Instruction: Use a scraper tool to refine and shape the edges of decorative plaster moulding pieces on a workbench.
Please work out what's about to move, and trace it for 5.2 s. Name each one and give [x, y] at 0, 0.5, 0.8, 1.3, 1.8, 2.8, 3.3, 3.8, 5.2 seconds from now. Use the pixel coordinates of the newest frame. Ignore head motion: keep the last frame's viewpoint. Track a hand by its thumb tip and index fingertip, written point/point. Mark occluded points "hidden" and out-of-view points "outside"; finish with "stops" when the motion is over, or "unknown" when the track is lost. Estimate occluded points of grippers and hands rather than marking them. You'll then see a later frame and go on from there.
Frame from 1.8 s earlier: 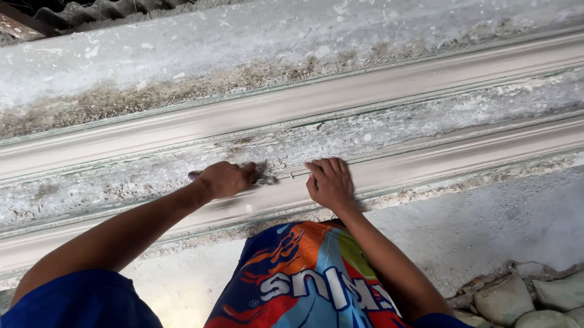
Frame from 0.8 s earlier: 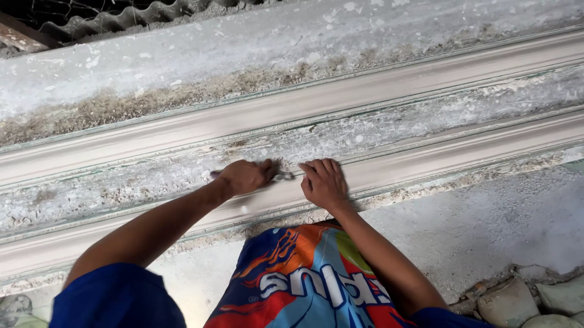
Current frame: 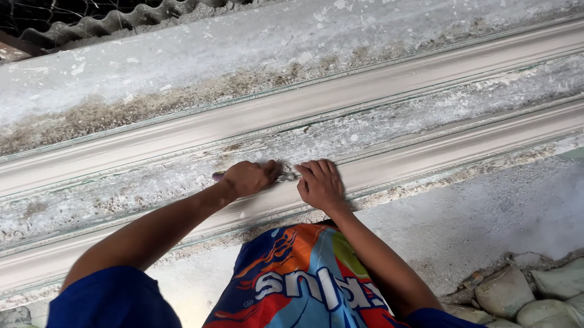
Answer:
metal scraper with purple handle: [259, 177] [248, 177] [261, 173] [255, 174] [257, 173] [270, 171] [269, 174] [277, 172] [295, 170]
left hand: [267, 181]/[276, 174] [254, 182]/[259, 178] [266, 179]/[271, 173] [259, 179]/[267, 174] [266, 178]/[271, 172] [275, 175]/[284, 168] [276, 178]/[284, 171] [289, 176]/[291, 168] [306, 173]/[313, 165]
right hand: [303, 176]/[297, 166] [303, 176]/[296, 165] [304, 175]/[297, 165] [308, 175]/[300, 165] [328, 168]/[324, 159] [326, 167]/[320, 158] [330, 166]/[323, 158] [329, 166]/[323, 157] [345, 166]/[340, 155]

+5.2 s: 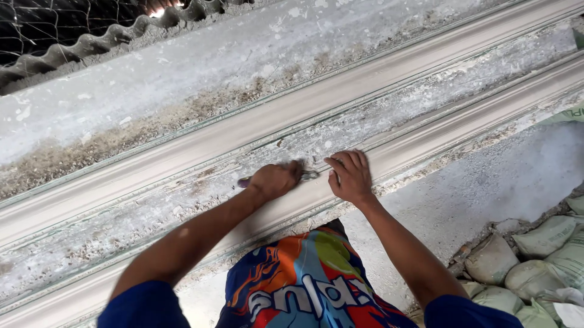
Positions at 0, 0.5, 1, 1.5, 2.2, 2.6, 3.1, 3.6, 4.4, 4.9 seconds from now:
metal scraper with purple handle: [283, 179] [277, 178] [286, 173] [301, 168] [295, 173] [287, 176] [304, 169] [306, 168] [310, 169] [301, 174]
left hand: [294, 180]/[299, 171] [286, 181]/[288, 175] [289, 175]/[293, 170] [310, 170]/[312, 165] [304, 176]/[309, 169] [296, 180]/[299, 173] [309, 173]/[313, 167] [314, 171]/[316, 164] [317, 171]/[316, 166] [310, 174]/[310, 173]
right hand: [331, 169]/[325, 159] [333, 169]/[326, 157] [335, 169]/[328, 157] [338, 168]/[332, 152] [353, 165]/[347, 153] [356, 164]/[348, 151] [357, 163]/[350, 149] [358, 163]/[351, 150] [362, 160]/[358, 143] [361, 162]/[365, 138]

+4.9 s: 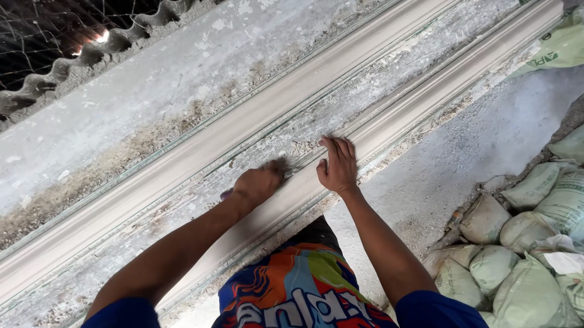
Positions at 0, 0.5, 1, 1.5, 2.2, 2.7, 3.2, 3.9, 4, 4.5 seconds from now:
metal scraper with purple handle: [261, 182] [279, 173] [277, 174] [289, 160] [289, 166] [310, 156] [307, 157] [322, 148] [310, 157] [311, 156]
left hand: [269, 181]/[272, 179] [284, 173]/[284, 172] [281, 176]/[282, 173] [297, 158]/[300, 154] [301, 172]/[293, 177] [324, 158]/[320, 143] [318, 158]/[308, 162] [332, 151]/[326, 152] [321, 159]/[320, 158] [317, 158]/[316, 156]
right hand: [323, 160]/[321, 135] [323, 160]/[324, 133] [326, 158]/[333, 136] [343, 148]/[342, 129] [354, 141]/[347, 129] [358, 140]/[351, 128] [358, 141]/[352, 129] [359, 143]/[353, 131] [363, 142]/[357, 130] [379, 131]/[373, 121]

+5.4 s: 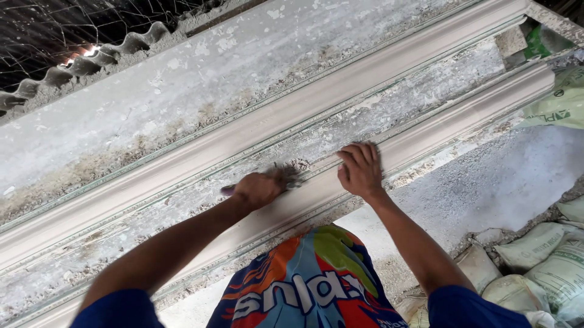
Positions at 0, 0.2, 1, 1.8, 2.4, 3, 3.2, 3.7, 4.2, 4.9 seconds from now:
metal scraper with purple handle: [266, 186] [283, 177] [294, 173] [287, 176] [299, 172] [282, 186] [307, 173] [309, 167] [309, 170] [325, 164]
left hand: [269, 190]/[271, 189] [288, 179]/[290, 177] [297, 176]/[297, 174] [294, 179]/[295, 178] [306, 173]/[307, 171] [288, 189]/[286, 190] [311, 174]/[315, 170] [314, 169]/[317, 166] [317, 173]/[316, 175] [330, 164]/[331, 163]
right hand: [340, 165]/[337, 153] [341, 163]/[336, 153] [346, 159]/[339, 152] [348, 159]/[340, 151] [348, 160]/[342, 151] [360, 156]/[355, 146] [363, 155]/[354, 147] [363, 154]/[354, 145] [366, 154]/[355, 146] [366, 156]/[359, 142]

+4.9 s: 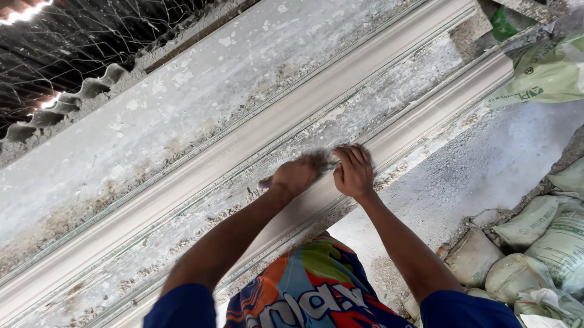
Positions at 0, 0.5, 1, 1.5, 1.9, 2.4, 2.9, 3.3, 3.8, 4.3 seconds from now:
metal scraper with purple handle: [302, 173] [307, 168] [303, 170] [298, 174] [241, 218] [252, 194] [238, 196] [249, 197] [274, 176] [293, 160]
left hand: [306, 173]/[308, 171] [310, 167]/[308, 170] [309, 172]/[305, 176] [303, 177]/[302, 171] [245, 230]/[237, 214] [255, 204]/[246, 191] [240, 204]/[231, 194] [253, 197]/[249, 186] [285, 174]/[281, 167] [276, 174]/[301, 151]
right hand: [339, 164]/[331, 150] [338, 164]/[336, 142] [339, 165]/[336, 142] [341, 166]/[337, 145] [349, 168]/[342, 156] [354, 145]/[355, 132] [348, 150]/[340, 139] [363, 141]/[354, 132] [365, 135]/[357, 132] [369, 135]/[358, 131]

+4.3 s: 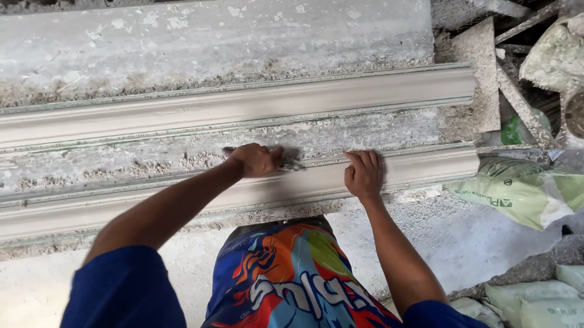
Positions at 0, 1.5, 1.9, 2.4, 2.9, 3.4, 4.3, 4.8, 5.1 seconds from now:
metal scraper with purple handle: [268, 160] [293, 159] [294, 163] [312, 165] [323, 164] [281, 166] [314, 177] [317, 174] [313, 174]
left hand: [245, 168]/[280, 154] [305, 166]/[304, 155] [299, 169]/[303, 163] [318, 171]/[317, 166] [333, 164]/[325, 163] [288, 170]/[289, 164] [306, 181]/[315, 169] [316, 174]/[322, 165] [312, 175]/[318, 167]
right hand: [353, 163]/[344, 155] [356, 165]/[348, 155] [356, 168]/[351, 155] [363, 169]/[362, 151] [357, 171]/[363, 150] [359, 176]/[374, 159] [335, 186]/[343, 169] [336, 182]/[337, 167] [335, 185]/[340, 163]

